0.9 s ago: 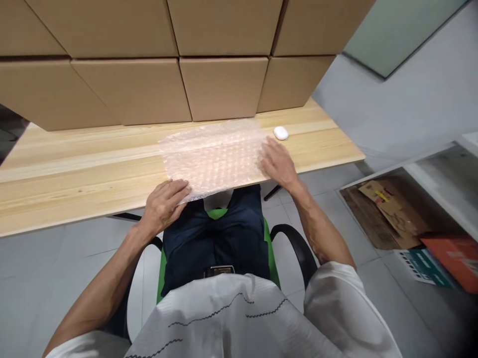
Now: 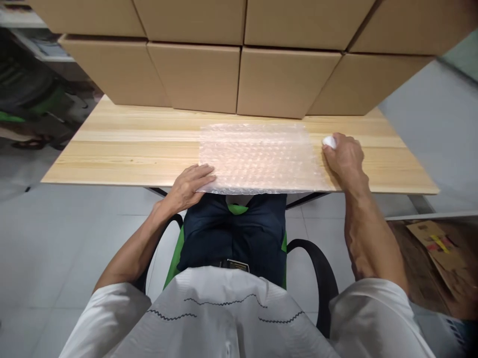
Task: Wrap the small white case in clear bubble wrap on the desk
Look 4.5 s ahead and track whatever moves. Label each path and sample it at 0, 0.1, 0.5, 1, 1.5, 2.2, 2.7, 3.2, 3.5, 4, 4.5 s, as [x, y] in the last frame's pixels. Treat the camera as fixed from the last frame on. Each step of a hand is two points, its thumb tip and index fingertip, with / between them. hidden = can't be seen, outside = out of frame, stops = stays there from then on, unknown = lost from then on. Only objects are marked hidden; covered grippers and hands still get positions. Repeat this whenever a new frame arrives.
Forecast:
small white case: [330, 143] [335, 140] [238, 157] [231, 157] [235, 157] [246, 164] [238, 159] [242, 165] [249, 168] [243, 158] [243, 157]
clear bubble wrap sheet: [258, 158] [258, 158] [273, 161] [268, 157] [274, 153] [279, 151] [281, 156] [287, 156] [294, 155] [292, 153] [287, 155]
left hand: [205, 187]/[215, 178] [208, 187]/[218, 180] [220, 190]/[228, 185] [229, 192]/[236, 183] [222, 172]/[225, 171] [237, 176]/[235, 182] [217, 165]/[221, 168] [233, 161]/[238, 162] [246, 162]/[248, 165] [244, 161]/[251, 138] [248, 164]/[252, 133]
right hand: [327, 146]/[332, 138] [330, 143]/[335, 135] [235, 161]/[229, 150] [228, 160]/[229, 155] [236, 164]/[232, 152] [247, 170]/[239, 161] [237, 166]/[236, 159] [245, 163]/[240, 163] [253, 164]/[247, 166] [243, 167]/[242, 136] [234, 166]/[240, 137]

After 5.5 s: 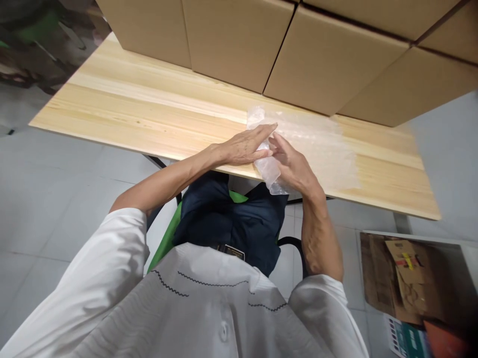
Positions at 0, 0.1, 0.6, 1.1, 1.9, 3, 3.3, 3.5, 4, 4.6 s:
small white case: [264, 145] [264, 147] [264, 148] [258, 156] [279, 168] [268, 164] [267, 161] [268, 157] [270, 158] [265, 155]
left hand: [271, 155]/[280, 127] [271, 156]/[278, 130] [267, 151]/[271, 139] [264, 149]/[272, 140] [263, 169]/[273, 161] [260, 160]/[269, 155] [257, 157]/[270, 155] [257, 152]/[269, 152] [256, 152]/[270, 143] [260, 163]/[274, 138]
right hand: [272, 157]/[274, 125] [275, 156]/[277, 125] [258, 169]/[259, 151] [262, 172]/[260, 157] [299, 190]/[286, 173] [272, 178]/[273, 161] [271, 173]/[273, 157] [268, 170]/[272, 153] [296, 161]/[285, 151] [267, 162]/[260, 150]

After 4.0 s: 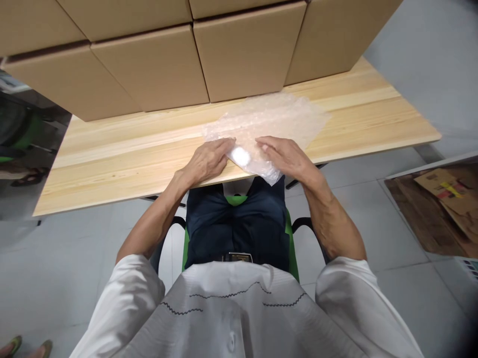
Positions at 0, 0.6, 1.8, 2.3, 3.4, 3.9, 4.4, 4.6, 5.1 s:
small white case: [240, 156] [233, 156] [215, 149] [225, 160] [235, 162] [239, 161] [233, 159] [231, 158] [236, 154]
clear bubble wrap sheet: [267, 128] [264, 127] [253, 127] [248, 129] [250, 127] stops
left hand: [224, 156]/[235, 143] [231, 165]/[234, 138] [211, 166]/[213, 167] [215, 162]/[210, 171] [225, 170]/[231, 164] [225, 163]/[237, 159] [228, 161]/[232, 162] [229, 162]/[231, 159] [233, 159]/[233, 157]
right hand: [261, 148]/[250, 143] [238, 161]/[227, 153] [217, 155]/[216, 150] [229, 165]/[222, 155] [234, 153]/[235, 158] [238, 150]/[237, 153] [233, 165]/[226, 145] [235, 164]/[228, 153] [240, 161]/[234, 148]

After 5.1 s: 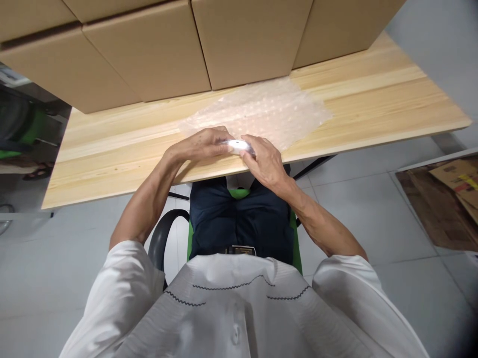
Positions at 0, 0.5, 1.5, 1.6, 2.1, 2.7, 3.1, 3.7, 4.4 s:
left hand: [236, 150]/[236, 148] [237, 141]/[226, 148] [232, 138]/[227, 142] [232, 138]/[227, 142] [204, 147]/[209, 139] [188, 131]/[180, 127] [184, 130]/[182, 127] [219, 146]/[224, 151] [211, 119]/[204, 119]
right hand: [244, 152]/[237, 139] [250, 141]/[245, 139] [240, 147]/[232, 146] stops

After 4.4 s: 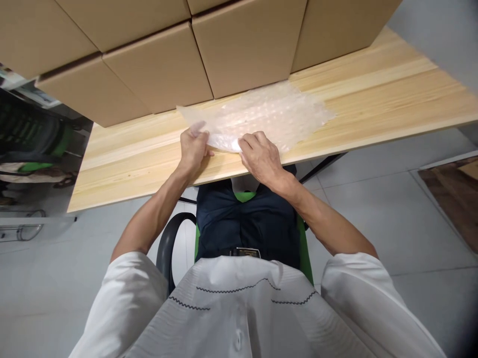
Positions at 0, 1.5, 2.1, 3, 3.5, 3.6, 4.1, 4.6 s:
small white case: [238, 145] [243, 148] [243, 148] [242, 146] [243, 143] [243, 142] [243, 143] [253, 151]
clear bubble wrap sheet: [260, 116] [270, 116] [269, 117] [267, 116] [267, 115] [268, 115] [264, 116] [252, 120]
left hand: [214, 125]/[207, 126] [246, 147]/[246, 142] [250, 164]/[248, 146] [236, 157]/[245, 140] [240, 149]/[240, 139] [239, 151]/[239, 133] [237, 151]/[237, 145] [243, 162]/[247, 154]
right hand: [245, 150]/[237, 147] [245, 153]/[237, 144] [248, 154]/[242, 132] [246, 153]/[243, 144] [249, 149]/[248, 147] [249, 148]/[248, 147] [251, 148]/[249, 146] [265, 153]/[251, 148]

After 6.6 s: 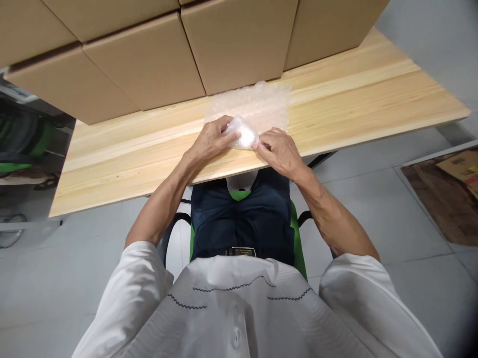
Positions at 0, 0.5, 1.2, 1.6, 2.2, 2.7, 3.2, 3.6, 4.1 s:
small white case: [246, 137] [247, 135] [244, 134] [244, 134] [254, 140] [261, 139] [252, 140] [250, 137] [250, 136]
left hand: [240, 134]/[236, 130] [237, 126]/[232, 120] [232, 124]/[227, 123] [226, 121]/[219, 110] [253, 152]/[257, 129] [251, 150]/[257, 128] [253, 150]/[254, 127] [238, 148]/[248, 124] [242, 143]/[247, 131]
right hand: [255, 145]/[266, 153] [260, 136]/[263, 145] [263, 138]/[261, 144] [262, 138]/[260, 145] [263, 137]/[265, 147] [291, 137]/[288, 142] [256, 148]/[247, 135] [259, 149]/[252, 137] [261, 144]/[252, 134]

